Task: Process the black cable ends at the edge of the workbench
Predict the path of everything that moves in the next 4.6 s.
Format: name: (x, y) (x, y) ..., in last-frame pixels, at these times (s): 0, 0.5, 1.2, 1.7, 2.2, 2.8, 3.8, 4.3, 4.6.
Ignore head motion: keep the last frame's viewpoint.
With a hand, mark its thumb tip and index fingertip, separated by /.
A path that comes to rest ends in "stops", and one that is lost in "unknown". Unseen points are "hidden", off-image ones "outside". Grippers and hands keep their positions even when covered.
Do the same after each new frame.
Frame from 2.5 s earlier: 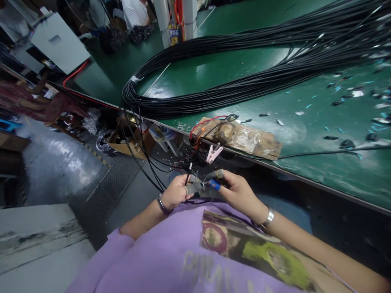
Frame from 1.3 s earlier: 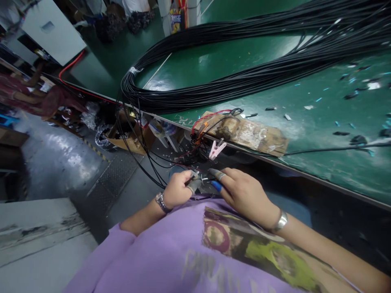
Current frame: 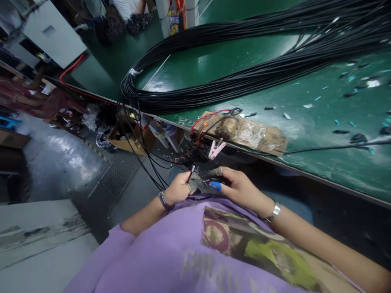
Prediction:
black cables with stripped ends: (190, 177) (190, 176) (188, 176) (192, 177) (187, 175) (191, 176) (198, 190) (196, 183) (196, 185)
left hand: (207, 182)/(194, 188) (207, 184)/(195, 189) (206, 177)/(196, 183) (208, 179)/(198, 181) (203, 177)/(194, 182) (209, 182)/(199, 185) (199, 186)/(199, 187) (199, 184)/(199, 184) (205, 187)/(201, 188)
right hand: (209, 183)/(211, 182) (206, 179)/(212, 182) (210, 178)/(204, 184) (206, 182)/(201, 185) (206, 183)/(206, 192) (206, 179)/(208, 173) (204, 183)/(213, 186) (208, 176)/(212, 177) (211, 184)/(210, 179)

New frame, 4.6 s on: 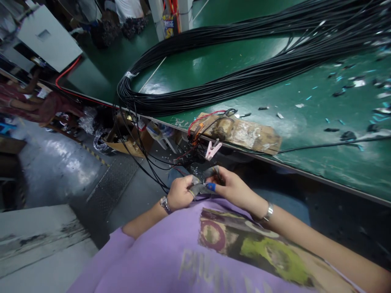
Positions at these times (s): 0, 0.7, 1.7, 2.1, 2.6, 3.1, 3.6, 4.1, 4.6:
black cables with stripped ends: (194, 186) (184, 173) (186, 174) (188, 175) stops
left hand: (204, 188)/(200, 189) (200, 181)/(195, 184) (202, 180)/(195, 184) (203, 187)/(196, 185) (206, 187)/(201, 189) (204, 180)/(196, 185) (203, 179)/(197, 184) (203, 179)/(196, 185) (204, 182)/(197, 187)
right hand: (209, 185)/(208, 180) (217, 174)/(213, 178) (207, 176)/(207, 176) (208, 178)/(209, 180) (206, 183)/(210, 184) (213, 180)/(210, 178) (209, 184)/(207, 189) (209, 185)/(212, 194) (210, 185)/(209, 193)

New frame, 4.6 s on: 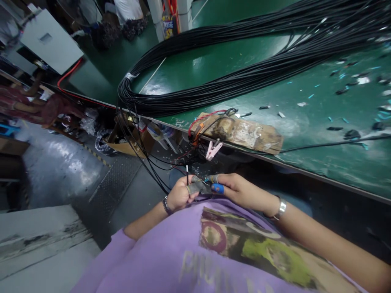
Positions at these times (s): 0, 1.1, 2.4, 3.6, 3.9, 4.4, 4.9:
black cables with stripped ends: (188, 177) (186, 177) (193, 183) (186, 178) (190, 179) (190, 179) (194, 184)
left hand: (205, 182)/(198, 187) (203, 179)/(197, 185) (199, 186)/(198, 183) (204, 182)/(195, 185) (208, 185)/(199, 187) (208, 182)/(199, 184) (215, 193)/(204, 190)
right hand: (211, 185)/(210, 193) (209, 183)/(213, 193) (206, 186)/(205, 193) (210, 185)/(208, 184) (218, 187)/(215, 187) stops

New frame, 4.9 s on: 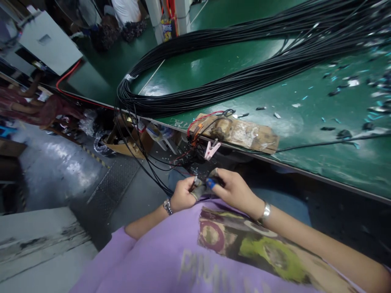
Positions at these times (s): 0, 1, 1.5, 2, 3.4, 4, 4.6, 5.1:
black cables with stripped ends: (194, 184) (190, 176) (193, 172) (195, 177) (181, 176) (190, 183) (199, 187) (191, 182)
left hand: (214, 192)/(203, 190) (207, 179)/(200, 182) (206, 180)/(200, 183) (207, 189)/(202, 192) (197, 181)/(188, 187) (211, 190)/(201, 189) (212, 197)/(205, 197) (209, 188)/(198, 193)
right hand: (209, 183)/(214, 186) (217, 183)/(212, 183) (212, 173)/(216, 183) (214, 179)/(218, 186) (217, 178)/(221, 175) (207, 182)/(210, 185) (208, 188)/(214, 193) (205, 187)/(211, 188)

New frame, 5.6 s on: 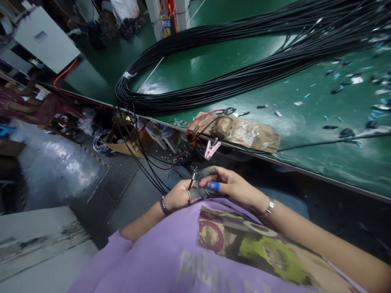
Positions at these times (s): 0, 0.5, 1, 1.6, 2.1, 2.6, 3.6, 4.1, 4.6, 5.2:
small black snips: (218, 175) hidden hidden hidden hidden hidden hidden (231, 177) (222, 201) hidden
left hand: (211, 193)/(197, 197) (208, 187)/(196, 194) (207, 183)/(197, 190) (209, 186)/(196, 192) (206, 193)/(200, 194) (211, 189)/(202, 191) (212, 192)/(196, 193) (212, 191)/(199, 194) (212, 192)/(197, 194) (216, 198)/(210, 195)
right hand: (206, 184)/(204, 178) (207, 188)/(204, 185) (208, 180)/(206, 175) (214, 184)/(211, 186) (219, 192)/(215, 193) (212, 189)/(216, 188) (208, 184)/(213, 189) (213, 180)/(213, 177) (223, 193)/(207, 188) (212, 176)/(212, 175)

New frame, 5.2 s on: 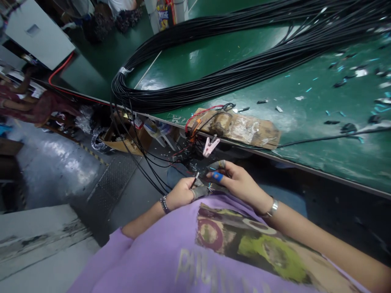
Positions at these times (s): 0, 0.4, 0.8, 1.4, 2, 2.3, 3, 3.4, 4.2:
black cables with stripped ends: (195, 181) (192, 178) (197, 185) (197, 183) (197, 182) (191, 175) (193, 178) (191, 175) (181, 174)
left hand: (214, 195)/(208, 192) (211, 188)/(198, 191) (207, 190)/(202, 194) (212, 194)/(208, 192) (214, 195)/(207, 192) (208, 183)/(198, 189) (207, 192)/(198, 192) (209, 192)/(200, 188) (200, 184)/(190, 184)
right hand: (211, 174)/(211, 173) (212, 182)/(210, 179) (210, 180)/(212, 177) (207, 183)/(208, 183) (205, 186)/(204, 184) (212, 180)/(212, 177) (209, 178)/(207, 177) (208, 187)/(212, 187) (206, 183)/(209, 187)

